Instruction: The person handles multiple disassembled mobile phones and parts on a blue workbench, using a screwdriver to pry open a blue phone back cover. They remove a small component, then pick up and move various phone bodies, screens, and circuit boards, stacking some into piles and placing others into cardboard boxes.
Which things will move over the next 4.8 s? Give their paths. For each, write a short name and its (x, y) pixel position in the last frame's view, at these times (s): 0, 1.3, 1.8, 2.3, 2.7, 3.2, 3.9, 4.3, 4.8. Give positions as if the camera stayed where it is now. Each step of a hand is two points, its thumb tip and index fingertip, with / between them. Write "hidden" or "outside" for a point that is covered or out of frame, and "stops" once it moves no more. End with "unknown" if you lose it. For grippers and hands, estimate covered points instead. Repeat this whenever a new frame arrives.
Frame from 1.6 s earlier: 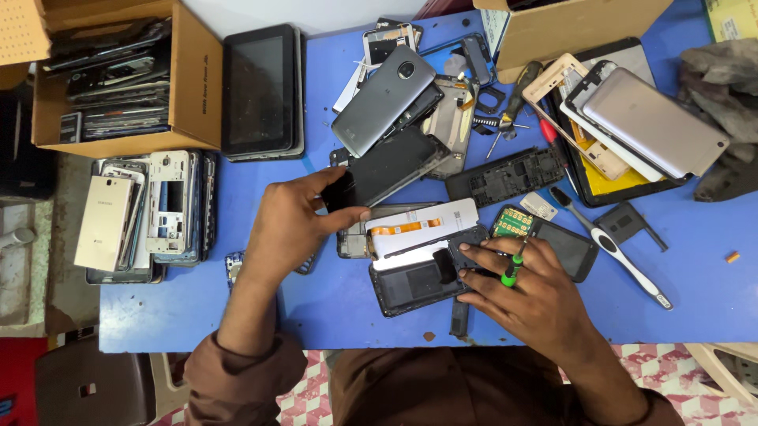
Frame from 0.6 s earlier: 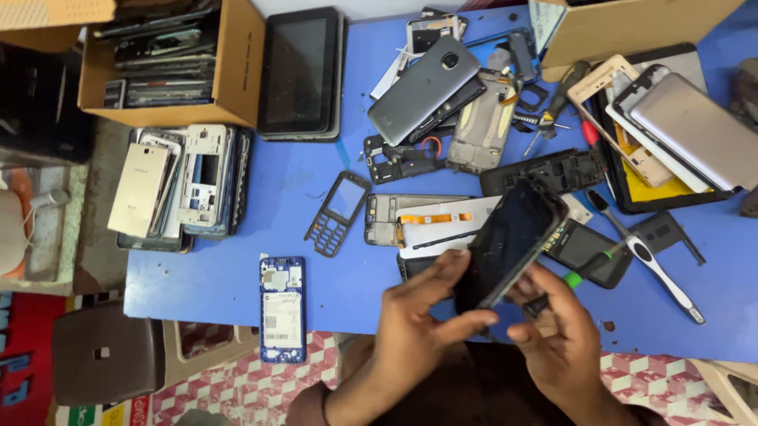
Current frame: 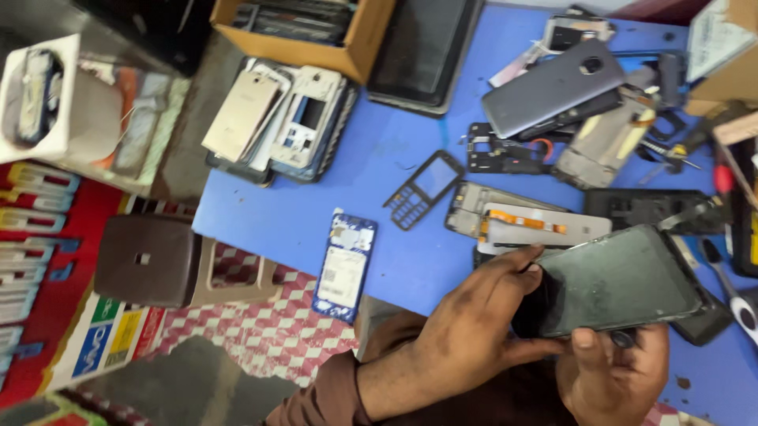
black cracked phone screen: (606, 284) (226, 110) (229, 98) stops
green and black screwdriver: (663, 230) hidden hidden hidden (713, 307) (757, 323) outside (756, 308) outside
gray Motorola back cover: (552, 89) (552, 89) (552, 89) (552, 89) (552, 89) (552, 89) (576, 76) (540, 61) (557, 83)
left hand: (557, 348)/(533, 271) (235, 155)/(191, 110) (238, 144)/(201, 103) (246, 145)/(194, 99) (244, 143)/(196, 97) (272, 152)/(223, 85) (556, 120)/(562, 42) (513, 101)/(493, 55) (541, 134)/(522, 89)
right hand: (580, 326)/(617, 283) (639, 289)/(645, 283) (647, 290)/(651, 282) (646, 289)/(651, 281) (635, 285)/(637, 282) (647, 279)/(669, 270) (656, 272)/(675, 258) (649, 274)/(669, 260) (652, 275)/(673, 255)

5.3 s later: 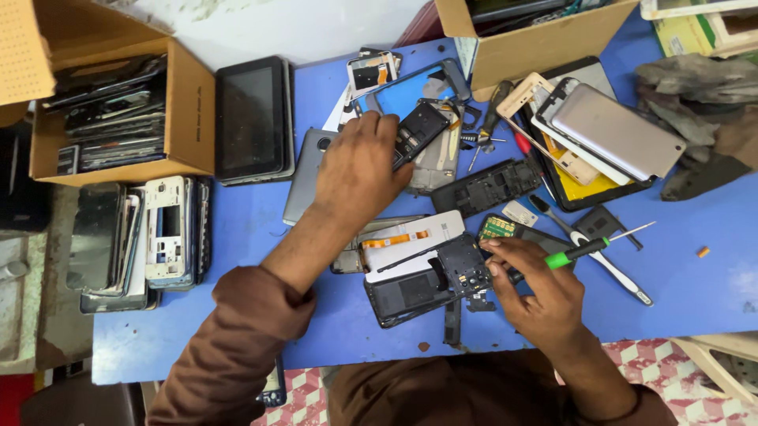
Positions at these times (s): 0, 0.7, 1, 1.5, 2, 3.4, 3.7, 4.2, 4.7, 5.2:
green and black screwdriver: (566, 257) (566, 256) (565, 259) (561, 262) (557, 262) (531, 259) (543, 257) (543, 249) (546, 248) (549, 247)
black feature phone body with label: (415, 133) (447, 173) stops
bunch of display panels with flex cables: (372, 73) (372, 73) (372, 73) (394, 63) (392, 70) (399, 80) (389, 77) (377, 72) (354, 92) (351, 92)
left hand: (406, 169)/(390, 134) (384, 111)/(368, 86) (379, 73)/(350, 62) (406, 70)/(371, 48) (404, 81)/(367, 56) (379, 86)/(374, 68) (377, 96)/(362, 63) (391, 94)/(346, 51) (375, 75)/(337, 35) (373, 68)/(330, 29)
right hand: (493, 262)/(496, 241) (494, 262)/(497, 240) (493, 263)/(496, 242) (492, 265)/(494, 246) (490, 266)/(490, 248) (470, 262)/(468, 251) (479, 261)/(476, 246) (475, 256)/(474, 238) stops

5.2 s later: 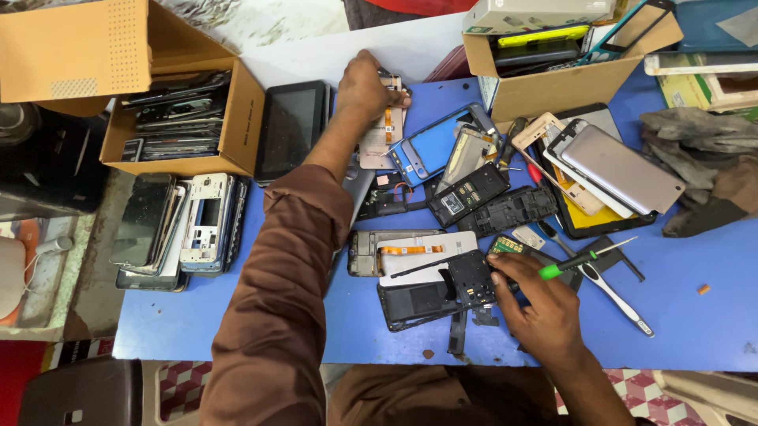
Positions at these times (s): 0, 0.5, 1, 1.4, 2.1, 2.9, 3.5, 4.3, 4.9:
green and black screwdriver: (558, 269) (566, 271) (436, 311) (421, 322) (418, 332) (427, 329) (483, 344) (557, 334) (566, 272)
bunch of display panels with flex cables: (384, 122) (369, 90) (315, 336) (343, 336) (337, 377) (347, 363) (334, 336) (343, 333) (340, 327)
black phone housing frame: (435, 295) (435, 295) (435, 295) (435, 295) (435, 295) (435, 295) (435, 295) (481, 280) (478, 246)
left hand: (408, 103)/(374, 66) (372, 56)/(344, 42) (311, 341)/(282, 321) (322, 374)/(277, 315) (347, 371)/(342, 354) (352, 365)/(352, 347) (336, 343)/(338, 325) (342, 342)/(344, 321) (339, 340)/(338, 325)
right hand: (494, 274)/(494, 256) (498, 273)/(503, 253) (370, 354)/(382, 303) (373, 347)/(391, 329) (371, 361)/(367, 344) (378, 357)/(377, 337) (407, 370)/(415, 318) (506, 306)/(503, 299) (501, 273)/(506, 255)

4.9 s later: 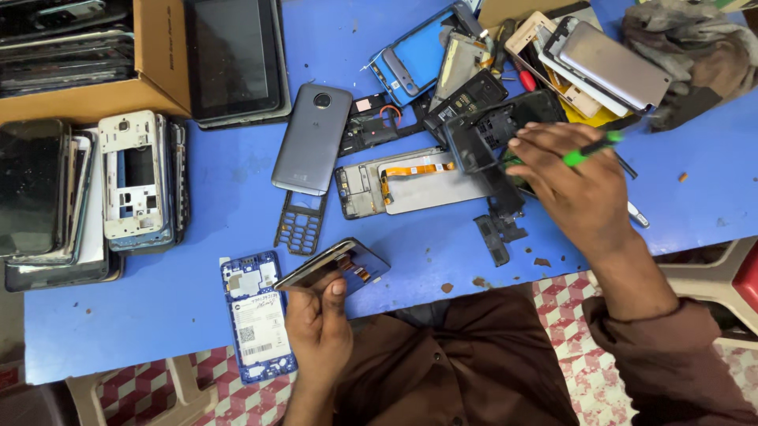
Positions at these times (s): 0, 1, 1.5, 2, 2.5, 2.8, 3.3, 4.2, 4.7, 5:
green and black screwdriver: (580, 154) (438, 134) (526, 129) (436, 156) (438, 169) (440, 175) (441, 184) hidden hidden hidden
bunch of display panels with flex cables: (334, 270) (329, 270) (341, 259) (365, 257) (360, 240) (399, 235) (383, 238) (370, 241) (303, 302) (253, 347)
silver LCD panel with orange ribbon: (435, 182) (417, 190) (451, 175) (379, 222) (378, 225) (409, 223) (394, 227) (378, 232) (311, 289) (261, 332)
left hand: (337, 283)/(331, 269) (334, 271)/(329, 251) (348, 254)/(338, 221) (347, 241)/(364, 223) (362, 252)/(345, 239) (394, 259)/(376, 235) (377, 261)/(356, 247) (367, 259)/(356, 249) (330, 297)/(315, 295) (316, 332)/(312, 307)
right hand: (507, 172)/(516, 149) (415, 216)/(392, 155) (428, 211)/(439, 131) (355, 230)/(390, 160) (375, 207)/(383, 190) (417, 215)/(417, 198) (403, 222)/(406, 210) (373, 224)/(380, 204) unknown

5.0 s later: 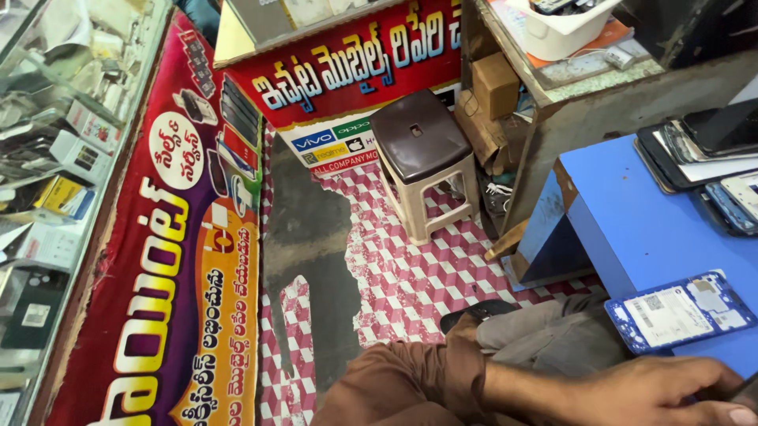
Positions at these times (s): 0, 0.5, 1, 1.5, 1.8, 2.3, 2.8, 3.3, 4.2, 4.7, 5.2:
bunch of display panels with flex cables: (746, 366) (666, 288) (517, 38) (535, 9) (539, 6) (610, 15) stops
silver LCD panel with orange ribbon: (747, 368) (666, 288) (517, 38) (535, 9) (539, 6) (610, 15) stops
blue phone chassis with white label: (681, 311) (681, 311) (681, 311) (681, 311) (681, 311) (681, 311) (654, 330) (673, 289) (756, 204) stops
left hand: (732, 422)/(715, 404) (621, 316)/(621, 312) (500, 63)/(505, 69) (504, 21)/(506, 32) (508, 5)/(511, 29) (512, 154)/(505, 143) (612, 375)/(652, 350) (652, 296)/(692, 288) (733, 233)/outside (740, 246)/outside (712, 306)/(718, 295)

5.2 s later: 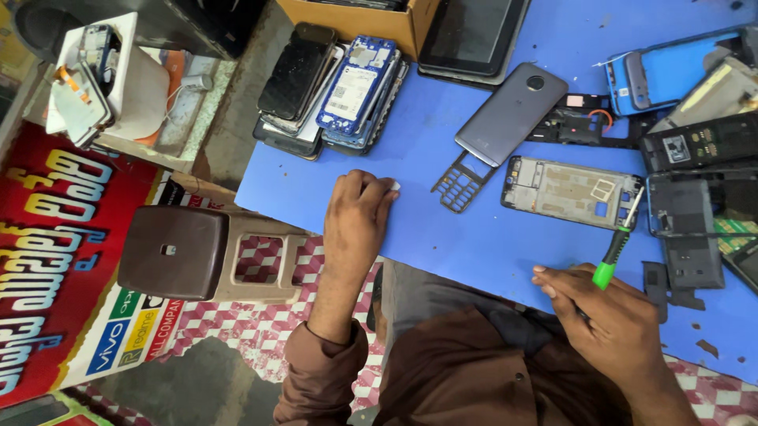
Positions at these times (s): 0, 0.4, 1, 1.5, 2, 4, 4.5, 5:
green and black screwdriver: (608, 266) (607, 265) (634, 262) outside outside hidden outside outside
gray Motorola back cover: (510, 114) (510, 114) (510, 114) (510, 114) (522, 121) (433, 167) stops
small white square sticker: (396, 186) (396, 183) (365, 176) (368, 183) stops
black keypad phone faceplate: (463, 182) (463, 182) (463, 182) (463, 182) hidden (489, 209) stops
gray metal phone midframe: (572, 193) (572, 193) (572, 193) (572, 193) (572, 193) (572, 193) (586, 183) (584, 183)
left hand: (395, 192)/(390, 182) (395, 189)/(390, 182) (373, 182)/(364, 180) (519, 172)/(508, 121) (523, 170)/(516, 139) (506, 260)/(491, 229) (581, 221)/(589, 165) (569, 217)/(600, 144)
right hand: (548, 284)/(541, 266) (547, 284)/(540, 262) (570, 281)/(565, 261) outside outside outside outside outside

